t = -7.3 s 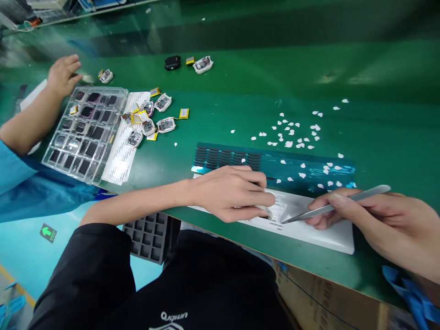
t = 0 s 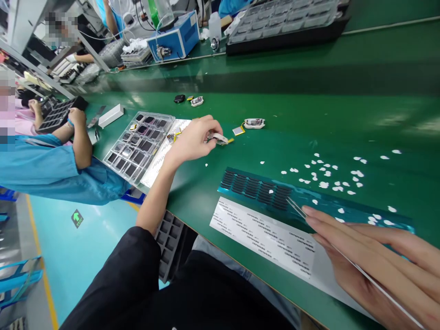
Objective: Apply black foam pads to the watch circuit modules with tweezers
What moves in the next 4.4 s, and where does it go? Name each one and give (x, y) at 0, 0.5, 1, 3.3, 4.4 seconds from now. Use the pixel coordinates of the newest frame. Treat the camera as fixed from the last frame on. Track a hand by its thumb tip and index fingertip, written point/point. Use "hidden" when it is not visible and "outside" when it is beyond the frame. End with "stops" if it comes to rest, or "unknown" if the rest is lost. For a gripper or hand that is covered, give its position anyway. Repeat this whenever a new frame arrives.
metal tweezers: (347, 259) (352, 253) (348, 247) (339, 253) hidden
white watch module with battery: (217, 138) (268, 159) (295, 217) (292, 215) (291, 213)
left hand: (212, 141)/(218, 141) (276, 160)/(270, 167) (299, 217)/(298, 221) (295, 213)/(298, 208) (291, 214)/(302, 203)
right hand: (318, 244)/(315, 228) (327, 239)/(319, 220) (318, 229)/(316, 203) (330, 235)/(316, 201) unknown

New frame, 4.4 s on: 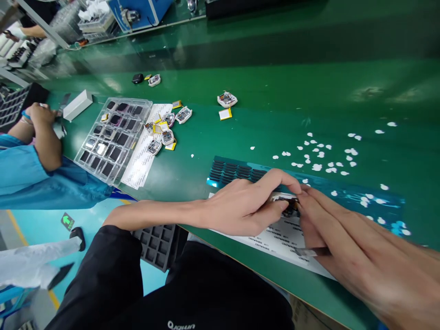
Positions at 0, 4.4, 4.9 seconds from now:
white watch module with battery: (285, 204) (294, 210) (292, 210)
left hand: (285, 207)/(296, 191) (297, 229)/(324, 197) (293, 216)/(317, 197)

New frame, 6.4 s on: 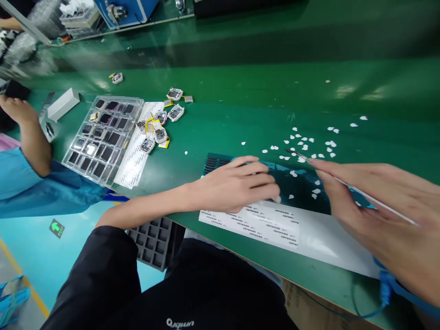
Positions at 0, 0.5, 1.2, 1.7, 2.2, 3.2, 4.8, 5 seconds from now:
metal tweezers: (357, 191) (364, 205) (310, 228) (308, 234) (302, 236) (321, 230) hidden (319, 229)
white watch module with battery: (272, 197) (263, 162) (246, 157) (248, 162) (244, 162) (244, 136) (197, 86) (197, 86)
white watch module with battery: (176, 113) (176, 113) (176, 113) (176, 113) (176, 113) (176, 113) (212, 126) (214, 129)
left hand: (260, 188)/(275, 196) (260, 158)/(266, 166) (266, 160)/(241, 164) (273, 168)/(241, 170) (278, 168)/(238, 173) (255, 139)/(241, 135) (210, 134)/(217, 115) (213, 134)/(212, 126)
right hand: (322, 188)/(318, 166) (336, 207)/(335, 179) (306, 231)/(284, 209) (302, 228)/(277, 209) (299, 234)/(272, 210) (314, 238)/(297, 210) unknown

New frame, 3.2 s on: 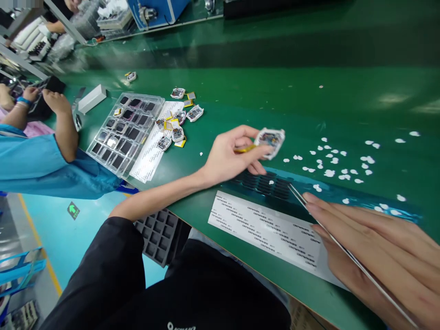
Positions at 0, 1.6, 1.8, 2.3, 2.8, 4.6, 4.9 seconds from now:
metal tweezers: (347, 252) hidden (345, 251) (357, 253) (365, 256) (370, 250) (345, 252)
white watch module with battery: (269, 143) (226, 88) stops
white watch module with battery: (195, 114) (232, 129) (234, 132) (237, 114) (292, 201) (290, 208) (291, 205)
left hand: (279, 146)/(263, 141) (228, 137)/(238, 118) (231, 137)/(231, 129) (251, 119)/(261, 118) (288, 206)/(298, 199) (299, 215)/(307, 212) (290, 211)/(297, 201)

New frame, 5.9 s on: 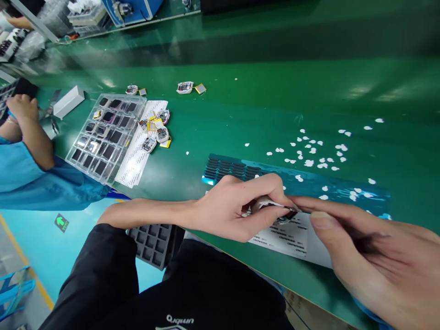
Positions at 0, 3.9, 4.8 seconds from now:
metal tweezers: (364, 246) (330, 194) (347, 194)
white watch module with battery: (276, 211) (280, 198) (267, 167)
left hand: (289, 212)/(281, 214) (280, 213)/(302, 186) (267, 168)/(271, 162)
right hand: (307, 213)/(285, 202) (335, 177)/(312, 199) (309, 188)/(300, 185)

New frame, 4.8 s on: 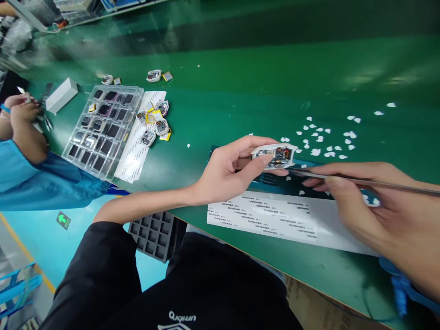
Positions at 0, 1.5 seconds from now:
metal tweezers: (361, 182) (404, 184)
right hand: (319, 178)/(308, 175) (363, 184)/(370, 153)

